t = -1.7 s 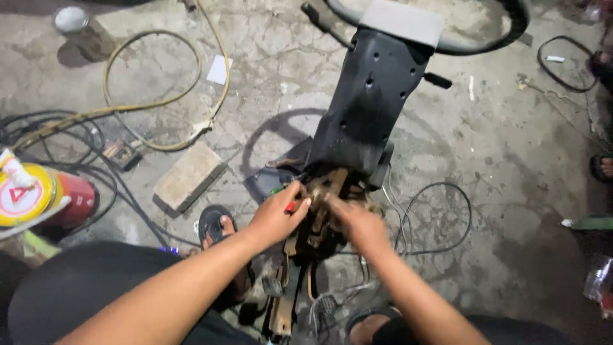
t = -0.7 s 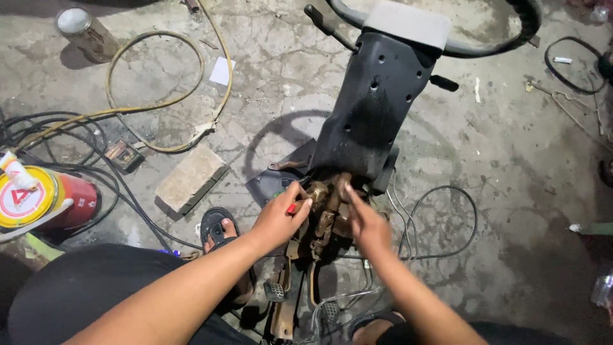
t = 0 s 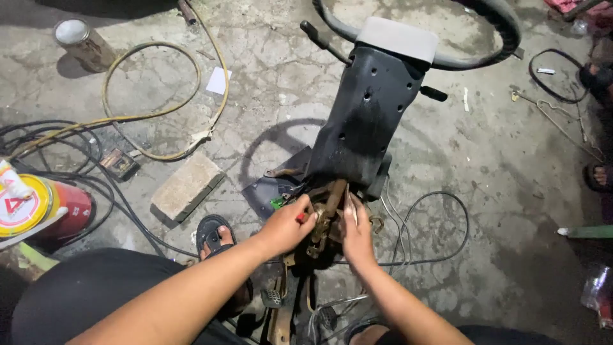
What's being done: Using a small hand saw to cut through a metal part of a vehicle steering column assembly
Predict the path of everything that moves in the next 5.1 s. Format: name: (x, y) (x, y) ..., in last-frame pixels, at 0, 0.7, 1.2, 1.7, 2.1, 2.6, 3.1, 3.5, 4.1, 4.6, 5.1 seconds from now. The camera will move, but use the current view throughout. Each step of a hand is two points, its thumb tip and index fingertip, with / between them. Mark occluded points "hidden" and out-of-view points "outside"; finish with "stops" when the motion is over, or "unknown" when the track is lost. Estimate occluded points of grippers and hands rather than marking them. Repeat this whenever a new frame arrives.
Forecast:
small red-handled tool: (302, 218) (284, 202) (286, 202) (288, 209) (288, 212) (291, 216) (296, 224) stops
metal ratchet wrench: (351, 211) (337, 223) (321, 221) (319, 224) (322, 225) (322, 225) (329, 238) (326, 234) (320, 247) (318, 249) (323, 251)
left hand: (313, 217)/(308, 215) (300, 199)/(295, 200) (301, 195)/(294, 201) (301, 204)/(288, 207) (300, 207)/(289, 210) (304, 212)/(291, 214) (308, 226)/(298, 224) (308, 227)/(300, 223) (308, 227)/(298, 227) stops
right hand: (341, 213)/(345, 201) (341, 236)/(334, 216) (330, 236)/(315, 220) (329, 243)/(315, 223) (327, 241)/(314, 224) (329, 241)/(321, 220) (326, 241)/(330, 228) (323, 243)/(330, 223) (316, 260)/(328, 239) (314, 262)/(316, 238) (319, 258)/(327, 251)

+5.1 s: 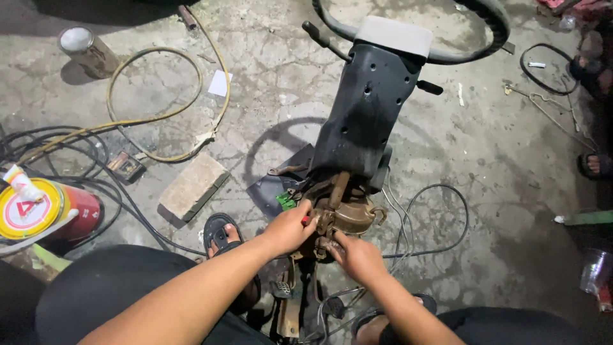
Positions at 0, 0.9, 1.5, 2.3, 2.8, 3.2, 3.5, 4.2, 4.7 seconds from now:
metal ratchet wrench: (332, 243) (330, 230) (338, 217) (339, 238) (333, 243) (330, 241) (346, 209) (343, 187) (345, 192)
right hand: (329, 249)/(336, 243) (327, 237)/(337, 234) (339, 234)/(348, 224) (341, 245)/(343, 232) (326, 254)/(334, 235) (326, 249)/(333, 235) (344, 215)/(350, 198) (347, 205)/(341, 186) (344, 203)/(357, 179)

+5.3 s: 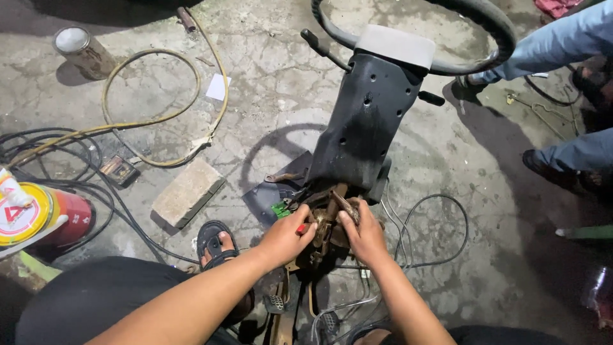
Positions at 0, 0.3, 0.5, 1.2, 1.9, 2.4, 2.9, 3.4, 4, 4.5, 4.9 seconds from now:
small red-handled tool: (303, 229) (302, 230) (303, 228) (302, 230) (302, 231) (302, 230) (301, 234) (302, 234) (303, 233) (303, 226) (316, 251)
metal ratchet wrench: (345, 205) (331, 206) (327, 199) (327, 206) (326, 210) (334, 198) (327, 217) (341, 194) (332, 210) (338, 221) (355, 227)
left hand: (316, 227)/(308, 225) (316, 228)/(309, 226) (317, 227)/(309, 224) (314, 227)/(306, 225) (315, 230)/(307, 227) (313, 230)/(311, 222) (313, 235)/(309, 225) (314, 235)/(309, 228) (314, 234)/(311, 225) (317, 225)/(314, 217) (332, 247)/(328, 242)
right hand: (341, 215)/(347, 204) (341, 219)/(338, 207) (339, 212)/(330, 199) (342, 226)/(336, 210) (343, 219)/(340, 210) (345, 213)/(342, 202) (337, 228)/(335, 222) (349, 205)/(351, 202) (342, 222)/(342, 217) (345, 231)/(348, 225) (355, 237)/(356, 225)

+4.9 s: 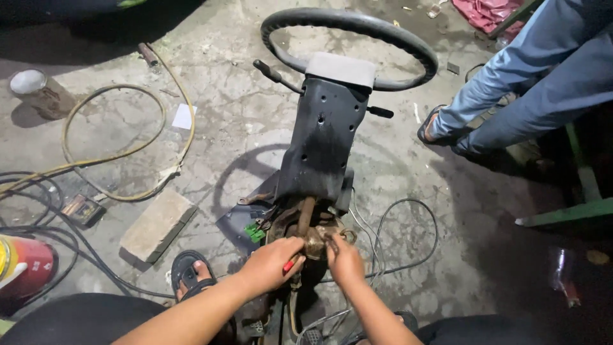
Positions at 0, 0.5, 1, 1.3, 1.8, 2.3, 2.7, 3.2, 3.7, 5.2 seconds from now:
small red-handled tool: (289, 265) (309, 261) (317, 261) (309, 266) (293, 288) (283, 245) (280, 252) (279, 252) (276, 244) (271, 233)
metal ratchet wrench: (329, 238) (334, 237) (336, 236) (333, 236) (319, 244) (316, 259) (309, 269) (301, 271) (308, 256) (343, 240)
left hand: (304, 259)/(300, 255) (310, 254)/(316, 242) (312, 252)/(321, 244) (298, 259)/(309, 255) (284, 275)/(299, 269) (287, 245)/(283, 239) (287, 254)/(281, 247) (286, 254)/(281, 245) (285, 247)/(279, 246) (284, 235)/(282, 235)
right hand: (329, 247)/(329, 236) (327, 247)/(328, 242) (333, 251)/(335, 238) (334, 248)/(334, 235) (317, 250)/(320, 249) (315, 269)/(318, 258) (310, 276)/(308, 285) (300, 274)/(299, 288) (304, 263)/(312, 245) (346, 251)/(342, 243)

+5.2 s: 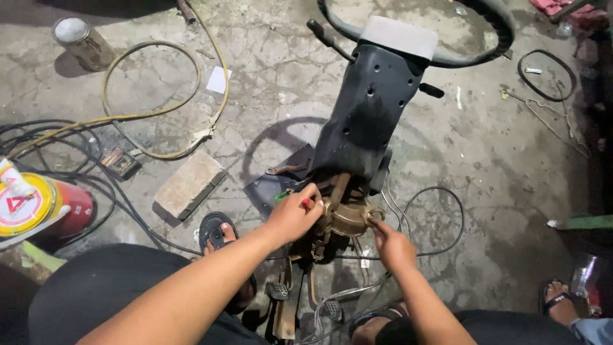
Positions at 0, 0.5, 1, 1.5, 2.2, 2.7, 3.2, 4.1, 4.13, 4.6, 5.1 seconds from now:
small red-handled tool: (306, 203) (325, 246) (326, 248) (330, 246) (340, 248) (338, 250) (336, 245) (336, 246) (337, 246) (337, 258) (335, 266)
metal ratchet wrench: (372, 220) (349, 224) (363, 212) (360, 219) (365, 203) (364, 205) (360, 209) (364, 213) (362, 212) (349, 207) (355, 208)
left hand: (319, 207)/(316, 206) (331, 238)/(331, 229) (334, 241)/(334, 230) (333, 238)/(340, 222) (336, 237)/(342, 229) (329, 237)/(344, 230) (327, 234)/(345, 226) (330, 235)/(342, 229) (330, 234)/(342, 229) (338, 246)/(342, 242) (335, 255)/(337, 253)
right hand: (374, 231)/(370, 223) (348, 239)/(347, 223) (367, 223)/(365, 215) (357, 232)/(358, 224) (358, 209)/(364, 212) (358, 209)/(356, 208) (359, 214)/(358, 207) (365, 220)/(360, 210) (364, 220)/(359, 210) (351, 202)/(343, 232) (360, 219)/(353, 204)

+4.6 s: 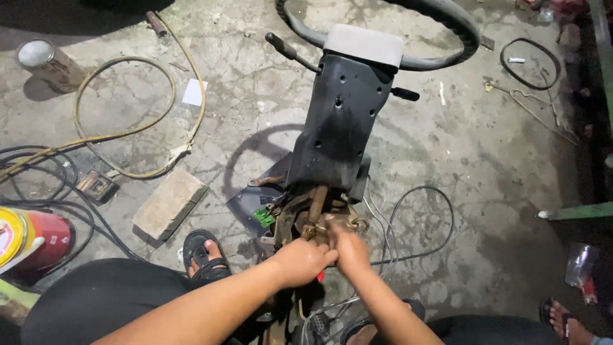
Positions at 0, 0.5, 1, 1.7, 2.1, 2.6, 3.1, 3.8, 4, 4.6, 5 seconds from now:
small red-handled tool: (320, 276) (319, 284) (319, 291) (317, 288) (317, 286) (322, 279) (322, 263) (310, 282) (312, 282) (292, 283) (290, 250)
metal ratchet wrench: (330, 222) (338, 222) (326, 220) (323, 218) (323, 221) (342, 228) (344, 224) (334, 229) (337, 225) (338, 230) (307, 270)
left hand: (321, 264)/(325, 259) (318, 274)/(321, 270) (320, 281)/(322, 276) (318, 283)/(321, 274) (317, 274)/(320, 271) (319, 268)/(323, 264) (322, 251)/(329, 241) (300, 278)/(315, 273) (306, 283)/(314, 273) (279, 276)/(276, 270) (281, 257)/(282, 247)
right hand: (331, 218)/(326, 248) (343, 233)/(336, 217) (330, 229)/(324, 216) (326, 224)/(319, 223) (324, 228)/(316, 217) (347, 240)/(341, 228) (344, 239)/(341, 226) (336, 244)/(331, 227) (336, 235)/(333, 221) (338, 240)/(333, 222) (311, 283)/(304, 265)

